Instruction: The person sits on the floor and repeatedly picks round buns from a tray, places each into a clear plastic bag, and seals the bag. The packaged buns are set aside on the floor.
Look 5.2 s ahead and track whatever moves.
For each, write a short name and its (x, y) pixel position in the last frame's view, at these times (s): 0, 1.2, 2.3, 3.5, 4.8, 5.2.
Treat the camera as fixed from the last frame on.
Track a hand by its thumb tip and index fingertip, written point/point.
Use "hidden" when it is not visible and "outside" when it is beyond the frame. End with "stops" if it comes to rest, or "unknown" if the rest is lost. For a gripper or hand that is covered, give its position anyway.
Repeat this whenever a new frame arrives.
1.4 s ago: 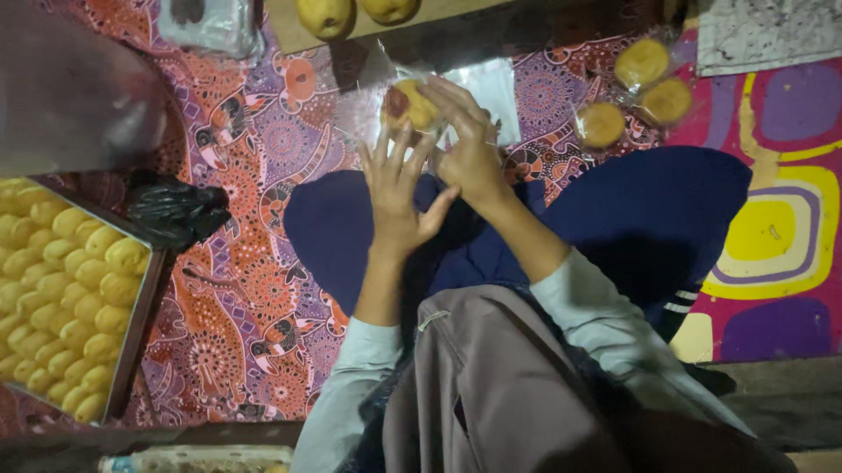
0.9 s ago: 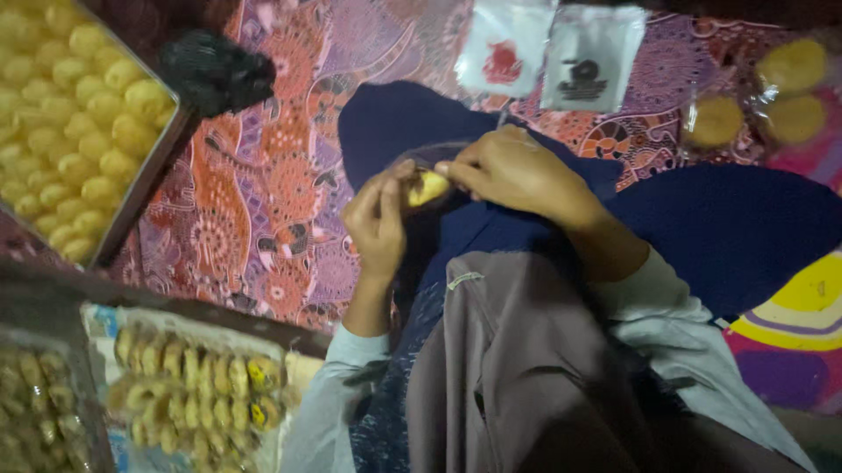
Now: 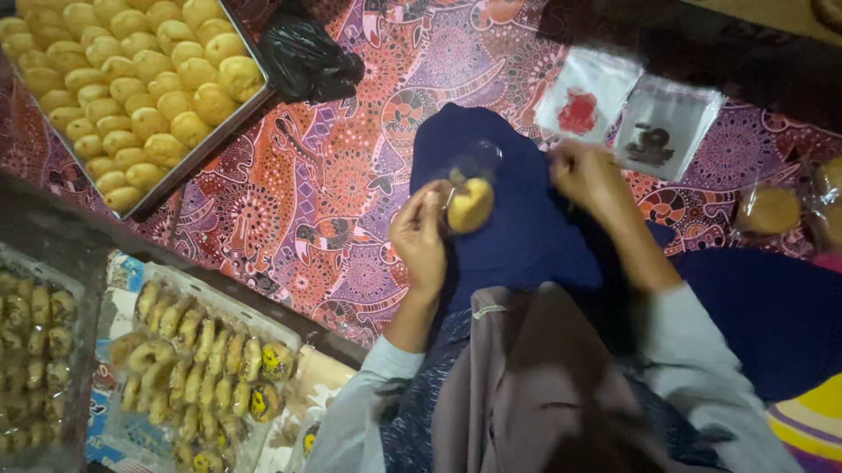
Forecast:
round bun in clear bag: (470, 204) (447, 145) (709, 228) stops
round yellow bun: hidden hidden hidden hidden (666, 226) (638, 216)
clear plastic bag with dark logo: hidden hidden (724, 117) (818, 88) (508, 207) (512, 221)
left hand: (445, 194)/(451, 182) (432, 181)/(435, 192) (713, 129)/(727, 107) (807, 24)/(832, 26) (479, 185)/(478, 172) (497, 195)/(503, 182)
right hand: (528, 170)/(523, 147) (524, 161)/(525, 169) (734, 121)/(739, 112) outside (510, 211)/(506, 200) (505, 200)/(501, 164)

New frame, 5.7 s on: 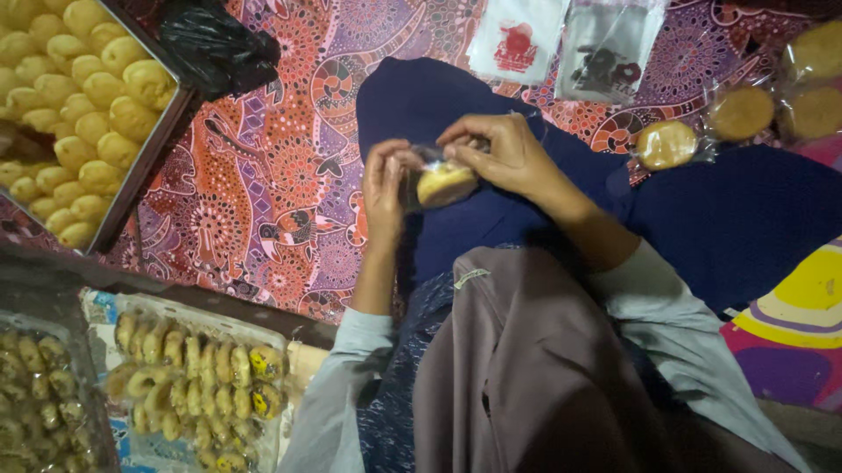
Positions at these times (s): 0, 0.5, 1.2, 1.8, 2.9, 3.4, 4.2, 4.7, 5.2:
round yellow bun: (445, 183) (453, 178) (421, 198) (411, 146) (719, 117) stops
clear plastic bag with dark logo: (441, 176) (453, 171) (422, 199) (414, 143) hidden hidden hidden hidden hidden
clear plastic bag with dark logo: hidden hidden hidden hidden (649, 55) (675, 26) (622, 127) (600, 154) (677, 122)
left hand: (403, 155)/(411, 144) (421, 147)/(423, 134) (350, 169)/(375, 148) (367, 175)/(378, 182) (658, 52)/(672, 42) (661, 41)/(667, 5) (627, 81)/(623, 85) (610, 107)/(609, 112) (689, 93)/(699, 77)
right hand: (450, 144)/(443, 127) (436, 156)/(423, 130) (446, 158)/(432, 144) (456, 122)/(465, 135) (765, 65)/(817, 30) (696, 46)/(688, 36) outside outside (829, 297)/outside

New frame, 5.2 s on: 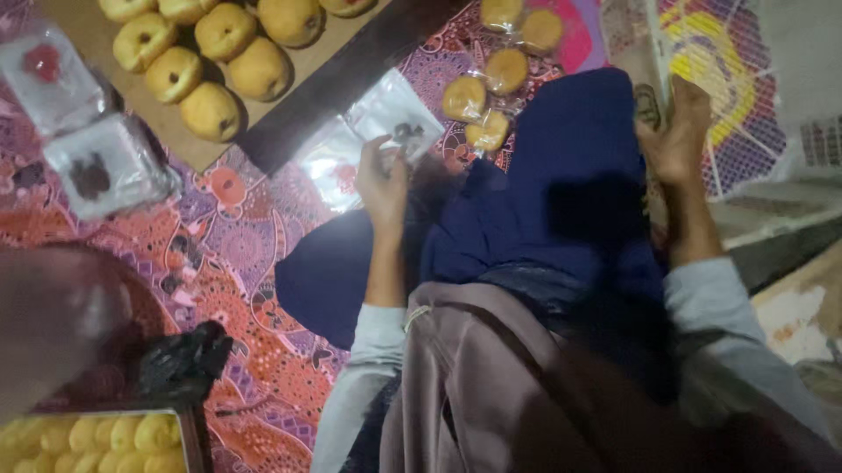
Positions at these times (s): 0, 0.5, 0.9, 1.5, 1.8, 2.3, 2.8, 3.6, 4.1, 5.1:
white plastic basket: (737, 118) (751, 138) stops
round bun in clear bag: (487, 130) (487, 130) (487, 130) (487, 130) (487, 130) (487, 130) (487, 130) (487, 130) (487, 130) (776, 195)
round yellow bun: (464, 99) (464, 99) (464, 99) (464, 99) (464, 99) (464, 99) (464, 99) (464, 99) (464, 99) (505, 135)
round yellow bun: hidden hidden outside (407, 22) (348, 264) (361, 363) (340, 370) (361, 349) (357, 325) outside
clear plastic bag with dark logo: (414, 168) (439, 47) outside (396, 16) (354, 260) (366, 356) (352, 363) (362, 338) (357, 323) hidden
left hand: (397, 155)/(392, 145) (437, 72)/(397, 35) outside (453, 90)/(379, 67) (360, 277)/(352, 263) (341, 344)/(336, 334) (326, 363)/(320, 351) (330, 358)/(334, 345) (354, 354)/(362, 357) (516, 148)/(498, 129)
right hand: (645, 118)/(658, 102) (450, 104)/(436, 80) outside (412, 69)/(407, 3) (373, 255)/(352, 244) (327, 354)/(299, 352) (334, 358)/(306, 355) (348, 318)/(345, 322) (369, 291)/(372, 288) (787, 174)/(802, 149)

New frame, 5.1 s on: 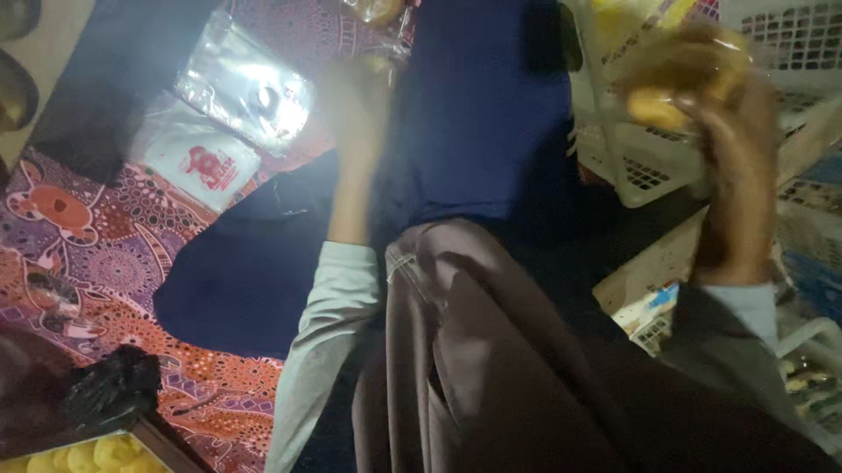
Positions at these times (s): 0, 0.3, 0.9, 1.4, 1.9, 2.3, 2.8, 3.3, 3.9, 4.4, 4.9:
white plastic basket: (697, 79) (697, 79) (697, 79) (697, 79) (697, 79) (697, 79) (670, 76) outside stops
round bun in clear bag: outside outside outside outside outside outside outside outside outside (420, 71) (703, 20)
round bun in clear bag: outside outside outside outside outside outside outside outside outside (438, 34) (720, 12)
round bun in clear bag: (378, 7) (378, 7) outside (318, 27) (306, 106) (317, 89) (635, 120) (636, 81) (637, 9) stops
round yellow bun: (375, 68) (374, 65) (400, 78) (399, 89) (317, 95) (334, 98) (624, 125) (620, 89) (613, 26) stops
left hand: (384, 94)/(357, 72) (377, 84)/(349, 64) (367, 10)/outside (315, 45)/(289, 16) (274, 105)/(282, 82) (309, 101)/(300, 64) (583, 4)/outside outside outside (396, 17)/(400, 7) (265, 67)/(262, 67)
right hand: (660, 97)/(679, 56) (614, 104)/(640, 70) (395, 88)/(380, 43) (385, 101)/(376, 53) (312, 126)/(267, 69) (342, 99)/(333, 32) (657, 117)/(680, 74) (565, 15)/outside outside (439, 40)/(410, 8) (702, 31)/outside

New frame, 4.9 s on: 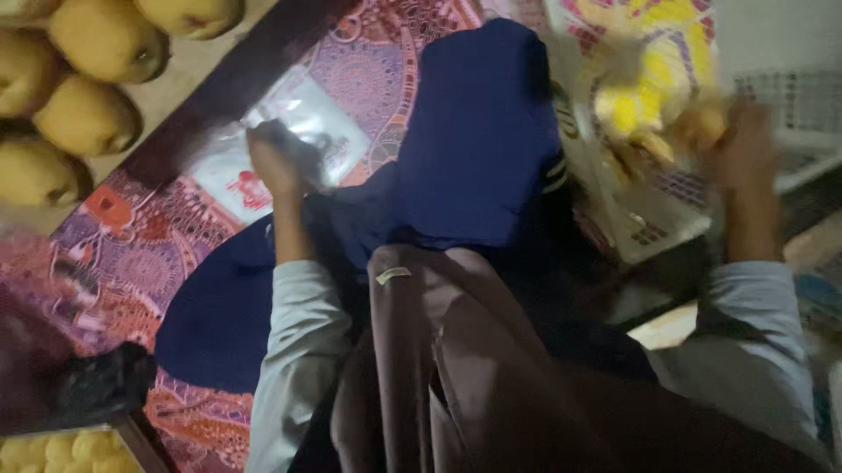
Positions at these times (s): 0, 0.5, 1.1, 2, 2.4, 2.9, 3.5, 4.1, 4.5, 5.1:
round bun in clear bag: (697, 129) (658, 93) stops
round bun in clear bag: (713, 124) (678, 78) stops
round yellow bun: hidden hidden hidden outside outside outside (89, 188) (276, 412) (261, 419) (275, 380)
clear plastic bag with dark logo: hidden (300, 148) (217, 108) outside outside outside (104, 169) (281, 389) (277, 384) (280, 364)
left hand: (287, 128)/(284, 127) (304, 164)/(282, 142) (214, 98)/(199, 87) (302, 57)/(267, 49) outside outside (263, 197)/(149, 191) (270, 386)/(266, 376) (254, 414)/(249, 401) (282, 390)/(289, 381)
right hand: (697, 138)/(730, 106) (329, 119)/(311, 78) (249, 88)/(235, 77) (266, 15)/outside (256, 7)/outside outside (187, 180)/(125, 113) (267, 399)/(248, 405) (246, 323)/(245, 317) (266, 337)/(283, 336)

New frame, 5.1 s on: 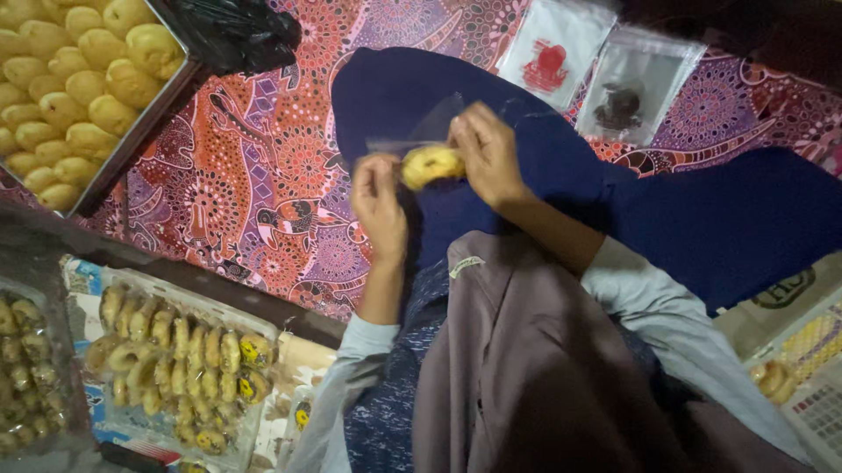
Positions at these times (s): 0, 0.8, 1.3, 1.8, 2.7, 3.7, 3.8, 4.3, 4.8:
round yellow bun: (433, 166) (442, 153) (574, 106) (709, 120) stops
round yellow bun: hidden hidden hidden hidden hidden (752, 3) outside (537, 61) (438, 172)
clear plastic bag with dark logo: (424, 151) (446, 150) (574, 104) (708, 117) stops
clear plastic bag with red logo: hidden (551, 53) (551, 53) (571, 43) outside outside outside (531, 69) (436, 167)
left hand: (391, 164)/(400, 166) (419, 173)/(418, 181) (522, 80)/(518, 72) (574, 43)/(584, 24) outside outside outside (529, 93)/(539, 78) (411, 137)/(416, 123)
right hand: (459, 125)/(457, 140) (613, 65)/(624, 62) (579, 83)/(586, 71) (620, 16)/outside outside (707, 70)/outside (730, 15)/outside (568, 84)/(569, 62) (437, 153)/(417, 119)

